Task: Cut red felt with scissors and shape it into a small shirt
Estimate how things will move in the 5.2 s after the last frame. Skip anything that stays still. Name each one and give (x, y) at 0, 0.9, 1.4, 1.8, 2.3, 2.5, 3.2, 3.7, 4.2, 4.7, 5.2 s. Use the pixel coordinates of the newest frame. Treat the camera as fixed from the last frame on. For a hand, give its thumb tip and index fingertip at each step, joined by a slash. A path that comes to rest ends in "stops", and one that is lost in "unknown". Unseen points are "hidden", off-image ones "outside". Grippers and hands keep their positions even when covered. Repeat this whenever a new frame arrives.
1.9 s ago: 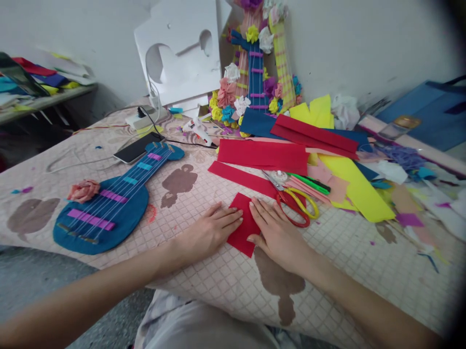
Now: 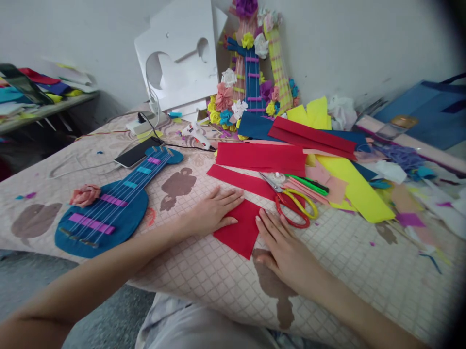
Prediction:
red and yellow handled scissors: (289, 199) (289, 199) (289, 199) (285, 194) (293, 193) (309, 192) (286, 191) (287, 193) (289, 192) (284, 192) (284, 193)
folded red felt piece: (240, 225) (238, 209) (233, 197) (226, 196) (228, 197) (230, 198) (239, 217) (229, 193) (227, 189) (240, 203) (241, 202)
left hand: (238, 222)/(246, 201) (244, 194)/(240, 194) (240, 187)/(231, 192) (233, 182)/(233, 182) (232, 181)/(236, 185) (233, 183)/(238, 186) (250, 200)/(251, 201) (234, 181)/(232, 183) (229, 179)/(230, 180) (240, 184)/(241, 189) (241, 200)/(239, 193)
right hand: (256, 253)/(254, 221) (255, 199)/(261, 202) (268, 186)/(270, 195) (288, 206)/(294, 195) (292, 203)/(304, 204) (307, 198)/(306, 199) (268, 207)/(270, 202) (268, 205)/(276, 200) (270, 200)/(279, 197) (265, 205)/(269, 198) (263, 204)/(269, 201)

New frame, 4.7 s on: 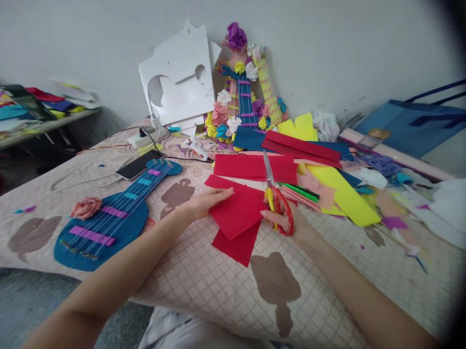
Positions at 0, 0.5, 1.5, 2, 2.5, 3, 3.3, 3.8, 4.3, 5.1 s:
red and yellow handled scissors: (275, 199) (274, 200) (283, 197) (284, 198) (290, 196) (284, 198) (287, 196) (285, 199) (290, 196) (285, 199)
folded red felt piece: (237, 210) (239, 210) (243, 205) (247, 207) (248, 201) (244, 201) (242, 191) (246, 205) (241, 202) (240, 212)
left hand: (237, 193)/(238, 197) (238, 208)/(236, 202) (239, 210)/(244, 210) (237, 209)/(247, 207) (225, 178)/(248, 191) (242, 199)/(243, 194) (235, 194)/(239, 189) (236, 211)/(254, 204) (228, 194)/(231, 181) (254, 190)/(248, 193)
right hand: (260, 212)/(264, 205) (258, 211)/(264, 208) (278, 193)/(270, 204) (263, 206)/(264, 198) (265, 204)/(270, 194) (263, 204)/(268, 197) (270, 198)/(269, 203) (274, 194)/(269, 205) (265, 207)/(272, 201) (263, 208)/(269, 205)

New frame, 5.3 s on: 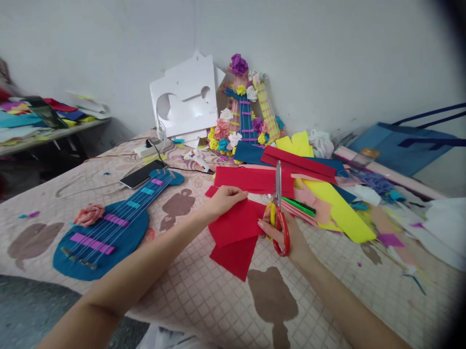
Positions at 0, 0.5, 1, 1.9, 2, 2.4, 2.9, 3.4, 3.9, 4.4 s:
red and yellow handled scissors: (277, 215) (278, 214) (273, 214) (278, 213) (279, 213) (272, 228) (266, 238) stops
folded red felt piece: (237, 222) (234, 228) (239, 224) (243, 216) (242, 216) (230, 189) (223, 184) (225, 186) stops
left hand: (252, 194)/(242, 205) (245, 219)/(245, 214) (243, 223)/(236, 218) (247, 217)/(246, 206) (246, 216)/(246, 205) (230, 191)/(229, 187) (224, 183)/(224, 183) (226, 187)/(227, 185) stops
right hand: (259, 222)/(267, 219) (260, 218)/(267, 218) (255, 222)/(266, 217) (260, 218)/(270, 216) (262, 217)/(271, 216) (283, 220)/(257, 229) (279, 223)/(251, 247) (280, 222)/(249, 245) (277, 222)/(252, 245) (278, 221)/(253, 248)

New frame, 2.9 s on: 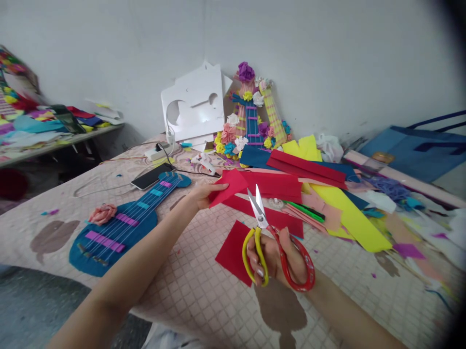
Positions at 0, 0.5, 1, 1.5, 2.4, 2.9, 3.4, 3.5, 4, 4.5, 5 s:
folded red felt piece: (229, 187) (231, 189) (233, 192) (232, 191) (231, 191) (233, 193) (233, 194) (234, 195) (233, 194) (234, 196) (236, 199)
left hand: (231, 186)/(231, 186) (232, 190)/(233, 188) (233, 194)/(235, 188) (232, 194)/(234, 189) (231, 194)/(233, 188) (235, 196)/(237, 188) (235, 197)/(238, 189) (235, 197)/(238, 189) (234, 197)/(236, 189) (236, 199)/(239, 191) (238, 200)/(241, 192)

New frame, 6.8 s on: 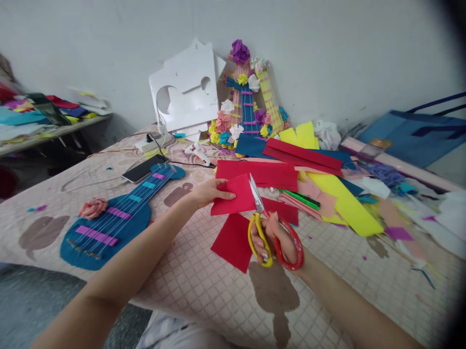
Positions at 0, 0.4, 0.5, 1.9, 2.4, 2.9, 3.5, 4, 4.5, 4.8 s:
red and yellow handled scissors: (269, 226) (270, 226) (269, 226) (284, 210) (288, 208) (289, 209) (282, 210) (304, 199) (311, 197) (315, 193)
folded red felt piece: (234, 195) (234, 195) (234, 195) (230, 203) (228, 213) (232, 215) (237, 236) (237, 221) (228, 196) (233, 198)
red felt square: (232, 242) (232, 242) (232, 242) (232, 242) (232, 242) (232, 242) (232, 242) (235, 237) (228, 205) hidden
left hand: (237, 198)/(239, 187) (236, 197)/(238, 187) (236, 197)/(237, 187) (234, 202)/(233, 195) (235, 207)/(228, 210) (237, 204)/(235, 210) (235, 228)/(240, 215) (233, 215)/(233, 207) (223, 184)/(226, 177) (243, 178)/(246, 179)
right hand: (275, 212)/(256, 232) (274, 212)/(257, 233) (274, 213)/(257, 233) (283, 201)/(274, 215) (278, 211)/(284, 212) (278, 211)/(285, 213) (272, 214)/(279, 213) (292, 201)/(296, 204) (295, 198)/(302, 203) (298, 193)/(301, 200)

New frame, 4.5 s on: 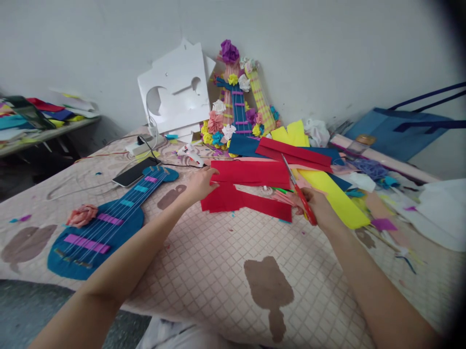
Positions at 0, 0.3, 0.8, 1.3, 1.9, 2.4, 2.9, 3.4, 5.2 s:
red and yellow handled scissors: (300, 194) (303, 191) (304, 190) (306, 189) (281, 205) (283, 224) stops
wide red felt strip: (250, 173) (250, 173) (252, 173) (238, 164) (238, 196) (243, 204) (252, 201) (238, 203) (251, 193)
left hand: (216, 185)/(219, 178) (236, 178)/(239, 179) (250, 168)/(252, 160) (248, 151)/(247, 151) (227, 181)/(224, 180) (232, 191)/(229, 192) (226, 216)/(218, 210) (211, 196)/(211, 197) unknown
right hand: (287, 195)/(294, 200) (288, 191)/(293, 197) (287, 190)/(294, 198) (290, 190)/(295, 196) (278, 212)/(277, 202) (266, 216)/(265, 193) (282, 192)/(284, 195) (273, 202)/(270, 199) (278, 206)/(274, 201)

